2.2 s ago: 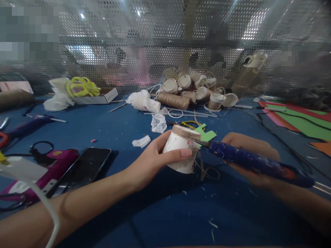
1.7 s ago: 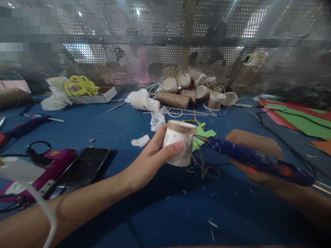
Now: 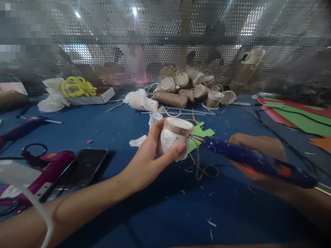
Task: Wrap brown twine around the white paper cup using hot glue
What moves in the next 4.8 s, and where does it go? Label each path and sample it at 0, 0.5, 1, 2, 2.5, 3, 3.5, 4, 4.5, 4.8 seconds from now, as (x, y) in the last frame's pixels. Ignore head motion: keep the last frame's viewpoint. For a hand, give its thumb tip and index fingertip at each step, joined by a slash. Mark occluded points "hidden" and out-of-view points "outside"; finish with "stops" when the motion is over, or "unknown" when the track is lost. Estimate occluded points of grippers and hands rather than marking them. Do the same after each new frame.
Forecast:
left hand: (184, 144)/(175, 122) (183, 143)/(173, 121) (186, 145)/(172, 120) (184, 144)/(174, 121) (186, 147)/(176, 125) (184, 145)/(178, 125) (186, 146)/(179, 129) stops

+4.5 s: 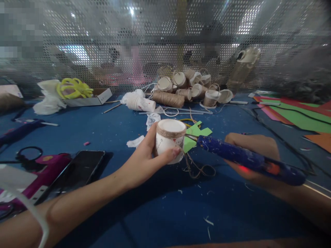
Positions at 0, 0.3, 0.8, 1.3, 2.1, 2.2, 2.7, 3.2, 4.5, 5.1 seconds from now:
white paper cup with twine band: (170, 141) (171, 142) (171, 143) (170, 142) (170, 143) (169, 142) (173, 146) (172, 145) (174, 155) (179, 164)
blue hot glue gun: (245, 158) (245, 164) (245, 164) (246, 162) (244, 160) (240, 151) (211, 128) (209, 130) (210, 133) (210, 133)
brown twine strand: (197, 168) (196, 169) (196, 169) (196, 168) (196, 169) (195, 169) (197, 172) (196, 172) (197, 162) (200, 162)
left hand: (182, 146)/(175, 128) (184, 148)/(177, 130) (184, 150)/(177, 130) (184, 148)/(177, 129) (183, 150)/(177, 130) (183, 151)/(177, 132) (186, 152)/(179, 135) (185, 151)/(175, 123) (190, 160)/(180, 140) (194, 165)/(181, 145)
right hand: (221, 150)/(237, 160) (221, 151)/(237, 165) (221, 152)/(238, 166) (220, 152)/(237, 164) (219, 154)/(237, 164) (218, 149)/(234, 158) (214, 134)/(211, 127) (216, 135)/(208, 124) (199, 159)/(201, 169) (199, 160)/(204, 172)

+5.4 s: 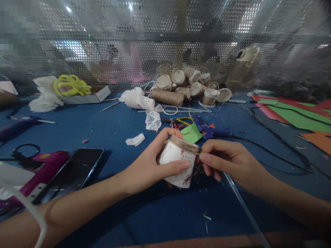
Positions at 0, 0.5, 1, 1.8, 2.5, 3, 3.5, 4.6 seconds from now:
white paper cup with twine band: (179, 161) (180, 162) (181, 163) (181, 162) (178, 157) (177, 155) (175, 148) (174, 148)
blue hot glue gun: (208, 131) (208, 131) (208, 131) (208, 131) (208, 131) (222, 110) (247, 127) (254, 145)
brown twine strand: (199, 160) (199, 160) (199, 162) (199, 161) (202, 168) (201, 169) (202, 165) (201, 157)
left hand: (195, 164)/(182, 143) (195, 166)/(184, 144) (196, 169)/(187, 146) (198, 173)/(188, 140) (193, 163)/(185, 134) (192, 160)/(180, 130) (186, 154)/(183, 130) (172, 151)/(184, 133)
right hand: (198, 157)/(204, 169) (197, 157)/(205, 170) (197, 159)/(207, 171) (197, 158)/(206, 171) (218, 135)/(208, 127) (218, 123)/(220, 119) (215, 133)/(225, 139) (222, 144)/(237, 151)

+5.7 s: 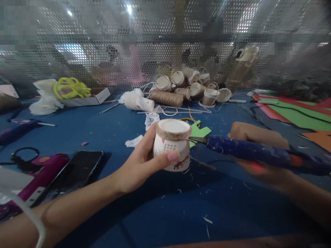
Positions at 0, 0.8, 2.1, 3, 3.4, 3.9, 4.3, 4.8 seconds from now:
white paper cup with twine band: (172, 145) (171, 145) (173, 148) (172, 148) (172, 148) (172, 148) (172, 147) (164, 137)
blue hot glue gun: (258, 154) (255, 153) (254, 160) (254, 160) (253, 162) (253, 158) (244, 146) (210, 129)
brown twine strand: (201, 163) (200, 163) (200, 165) (199, 163) (199, 164) (198, 163) (198, 165) (193, 155)
left hand: (175, 151)/(178, 129) (177, 151)/(177, 125) (183, 156)/(177, 130) (187, 159)/(177, 134) (187, 158)/(177, 132) (186, 158)/(174, 130) (186, 157)/(176, 131) (172, 143)/(168, 119)
right hand: (223, 148)/(246, 156) (224, 148)/(246, 156) (223, 149)/(248, 160) (223, 149)/(247, 158) (223, 151)/(245, 161) (224, 149)/(246, 160) (220, 143)/(239, 151) (204, 138)/(207, 145)

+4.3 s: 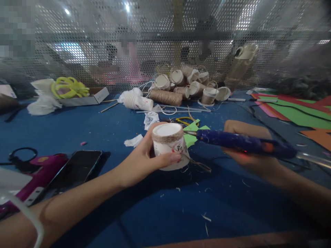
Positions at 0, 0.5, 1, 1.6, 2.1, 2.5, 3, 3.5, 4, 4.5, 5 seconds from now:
white paper cup with twine band: (170, 146) (162, 137) (167, 142) (170, 145) (171, 152) (173, 156) (175, 160) (176, 163) stops
blue hot glue gun: (242, 144) (209, 128) (206, 132) (204, 129) stops
brown twine strand: (197, 163) (191, 154) (191, 162) (191, 154) (194, 150) (195, 150) (197, 152) (197, 153) (197, 154) (197, 155) (196, 152)
left hand: (184, 156)/(175, 130) (170, 142)/(166, 118) (179, 148)/(174, 125) (186, 156)/(174, 124) (187, 157)/(171, 135) (188, 161)/(172, 138) (191, 165)/(175, 140) (190, 169)/(176, 143) (192, 171)/(178, 144) (192, 173)/(181, 146) (193, 167)/(181, 144)
right hand: (218, 142)/(237, 150) (203, 137)/(206, 144) (205, 131)/(218, 137) (196, 168)/(194, 174) (201, 155)/(197, 167) (199, 154)/(198, 166) (198, 155)/(204, 169) (196, 155)/(204, 171) (194, 156)/(205, 173) (194, 157)/(205, 174) (199, 158)/(195, 147)

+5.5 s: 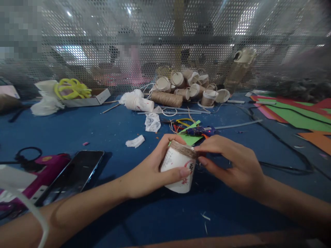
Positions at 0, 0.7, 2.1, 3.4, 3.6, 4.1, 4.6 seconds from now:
white paper cup with twine band: (179, 166) (180, 162) (179, 161) (172, 149) (172, 149) (173, 146) (173, 144)
blue hot glue gun: (204, 131) (204, 131) (220, 110) (250, 147) (250, 147) (252, 153) (253, 152)
brown twine strand: (196, 155) (195, 155) (203, 162) (187, 144) (187, 145) (188, 145) (188, 143)
left hand: (194, 170)/(184, 148) (193, 170)/(184, 138) (192, 171)/(183, 140) (171, 143)/(180, 129) (172, 143)/(180, 130) (173, 143)/(177, 126) (174, 144)/(175, 124)
right hand: (200, 159)/(194, 155) (200, 158)/(194, 154) (220, 112)/(223, 119) (222, 147)/(234, 150) (222, 147)/(235, 150) (222, 149)/(239, 152) (222, 148)/(240, 153)

